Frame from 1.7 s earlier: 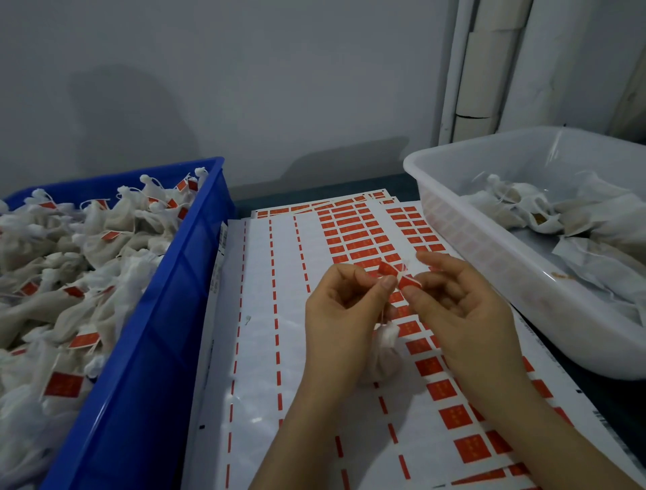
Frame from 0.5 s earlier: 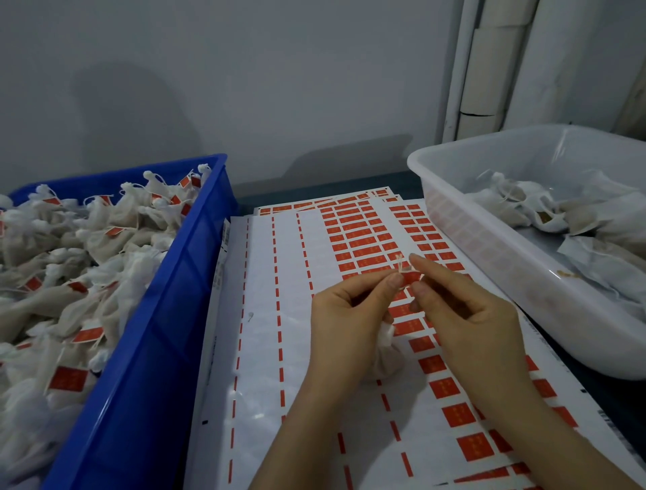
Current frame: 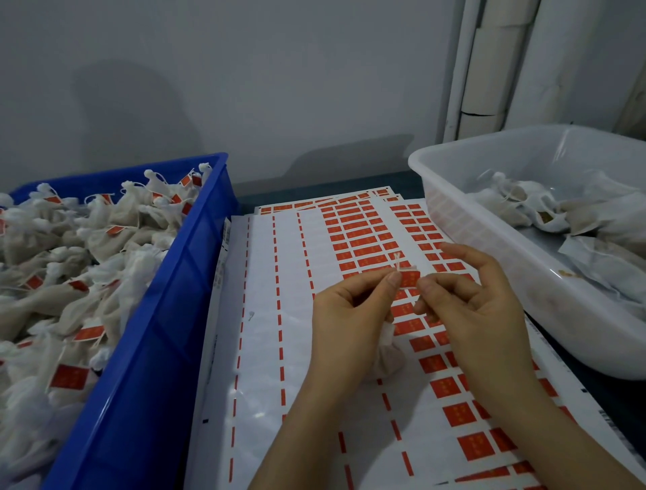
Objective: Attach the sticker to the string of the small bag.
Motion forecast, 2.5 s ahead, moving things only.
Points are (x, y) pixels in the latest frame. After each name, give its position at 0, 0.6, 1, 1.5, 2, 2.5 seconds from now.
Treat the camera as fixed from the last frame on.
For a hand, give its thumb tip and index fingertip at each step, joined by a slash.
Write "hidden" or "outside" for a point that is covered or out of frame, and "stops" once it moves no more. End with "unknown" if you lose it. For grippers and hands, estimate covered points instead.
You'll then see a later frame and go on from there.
red sticker label: (409, 279) (409, 279) (408, 279) (406, 280) (412, 282) (420, 293)
left hand: (399, 269)/(407, 270) (398, 268)/(408, 272) (398, 266)/(407, 270) (398, 269)/(405, 272) (406, 272)/(411, 263) (416, 281)/(421, 285)
right hand: (422, 284)/(438, 249) (424, 283)/(441, 254) (420, 285)/(439, 255) (416, 283)/(415, 266) (423, 287)/(415, 277) (424, 278)/(418, 286)

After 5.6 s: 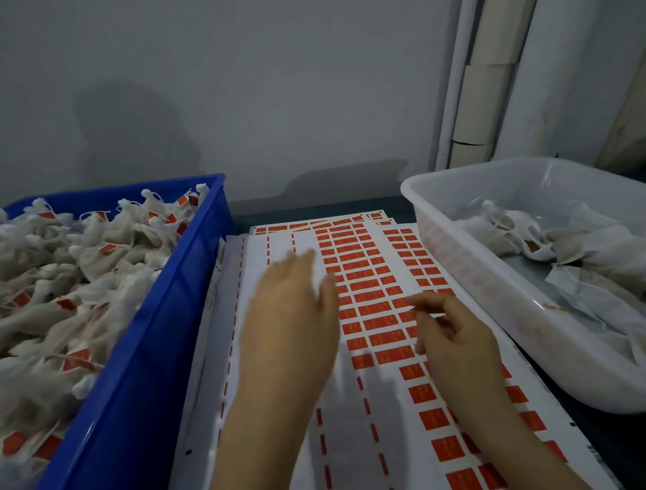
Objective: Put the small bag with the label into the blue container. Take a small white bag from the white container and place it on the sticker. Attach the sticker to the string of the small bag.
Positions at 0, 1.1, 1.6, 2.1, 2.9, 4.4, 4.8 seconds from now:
small white drawstring bag: (593, 297) hidden hidden hidden (377, 269) (349, 323) (346, 325)

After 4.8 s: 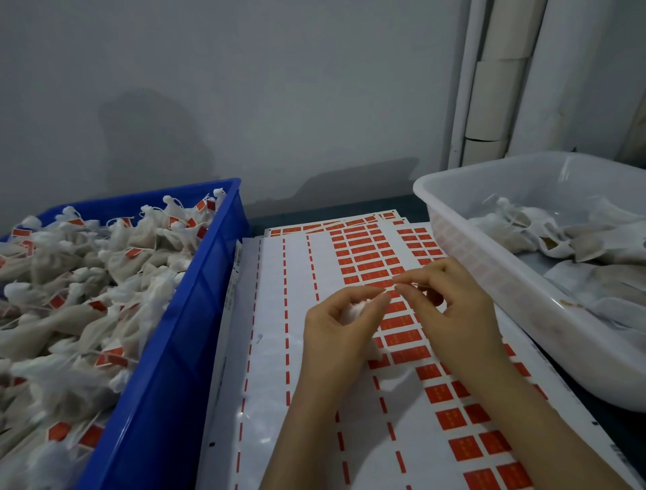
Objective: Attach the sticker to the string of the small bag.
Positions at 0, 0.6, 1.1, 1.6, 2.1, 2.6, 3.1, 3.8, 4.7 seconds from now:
small white drawstring bag: (361, 323) (369, 329) (356, 326) (352, 333) (360, 327) (358, 330) (358, 319) (390, 346) (375, 337)
left hand: (387, 289)/(384, 290) (378, 287)/(380, 288) (341, 289)/(354, 298) (348, 299)/(351, 305) (346, 298)/(339, 302) (360, 296)/(361, 300) (356, 284)/(364, 285) (389, 307)/(402, 313) (380, 295)/(387, 294)
right hand: (394, 287)/(394, 276) (403, 282)/(407, 277) (367, 304)/(370, 299) (356, 330)/(360, 328) (362, 326)/(365, 326) (367, 331)/(362, 320) (364, 324)/(362, 311) (387, 300)/(381, 290) (380, 297)/(380, 289)

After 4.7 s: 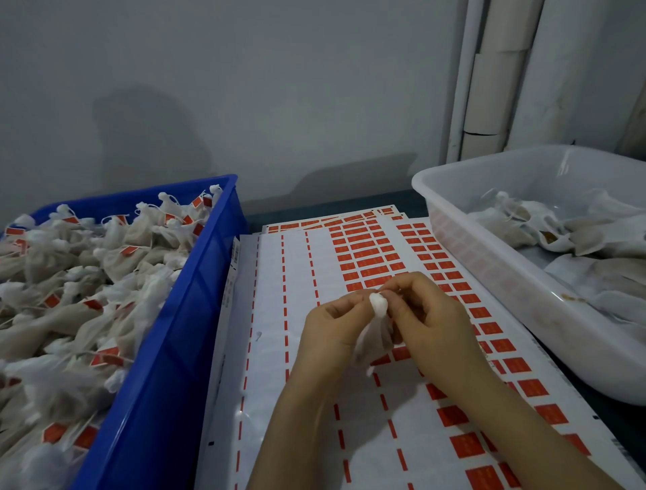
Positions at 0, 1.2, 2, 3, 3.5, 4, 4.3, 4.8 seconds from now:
small white drawstring bag: (374, 333) (382, 347) (383, 351) (374, 341) (386, 342) (393, 332) (386, 328) (403, 367)
left hand: (379, 291)/(386, 290) (379, 295)/(386, 292) (386, 300)/(391, 298) (382, 292)/(379, 297) (387, 299)/(384, 300) (421, 317)/(407, 302) (408, 323)/(410, 320) (396, 290)/(410, 295)
right hand: (379, 293)/(378, 285) (380, 296)/(383, 309) (393, 306)/(382, 306) (393, 291)/(384, 301) (407, 279)/(399, 284) (423, 268)/(419, 273) (431, 261)/(426, 269) (397, 280)/(391, 281)

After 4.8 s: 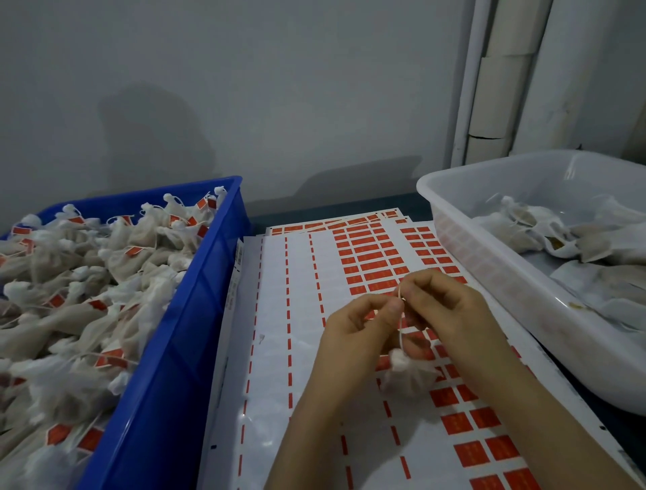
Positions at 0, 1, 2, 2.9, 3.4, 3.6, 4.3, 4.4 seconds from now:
small white drawstring bag: (408, 374) (320, 340) (330, 344) stops
left hand: (402, 296)/(415, 301) (281, 273)/(289, 273) (291, 275)/(301, 277) stops
right hand: (402, 286)/(396, 287) (363, 376)/(368, 308) (355, 378)/(360, 350) (359, 364)/(357, 353) (368, 365)/(363, 365) (370, 377)/(361, 359) (359, 375)/(343, 351) (360, 377)/(343, 351)

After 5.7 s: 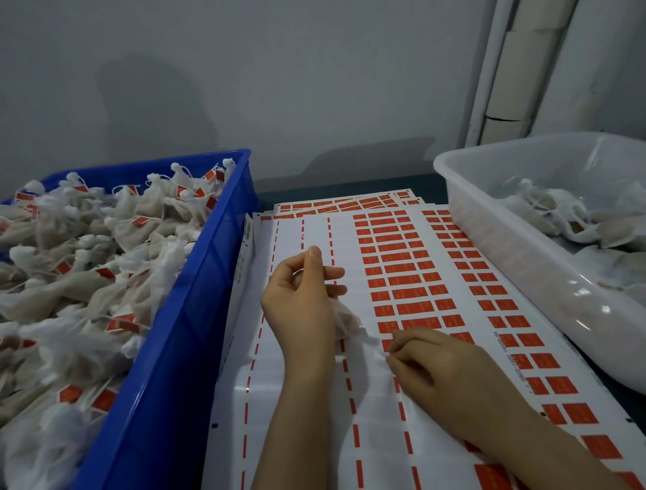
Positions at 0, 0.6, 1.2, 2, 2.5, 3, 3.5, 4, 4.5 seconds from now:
small white drawstring bag: (344, 321) (344, 322) (347, 323) (368, 326) (374, 336) (376, 334) stops
red sticker label: hidden (413, 358) (428, 333) (448, 303) (406, 242) (436, 243) (434, 224) (422, 240) (404, 266)
left hand: (308, 245)/(317, 249) (309, 245)/(317, 250) (316, 246)/(324, 250) (357, 247)/(360, 241) (373, 253)/(377, 249) (374, 256)/(369, 252) (385, 270)/(391, 269) (391, 260)/(382, 243) (390, 264)/(388, 248)
right hand: (379, 355)/(370, 342) (382, 356)/(377, 346) (395, 339)/(383, 322) (458, 284)/(450, 290) (429, 230)/(416, 223) (451, 244)/(429, 237) (461, 233)/(442, 233) (424, 257)/(420, 240) (393, 271)/(400, 262)

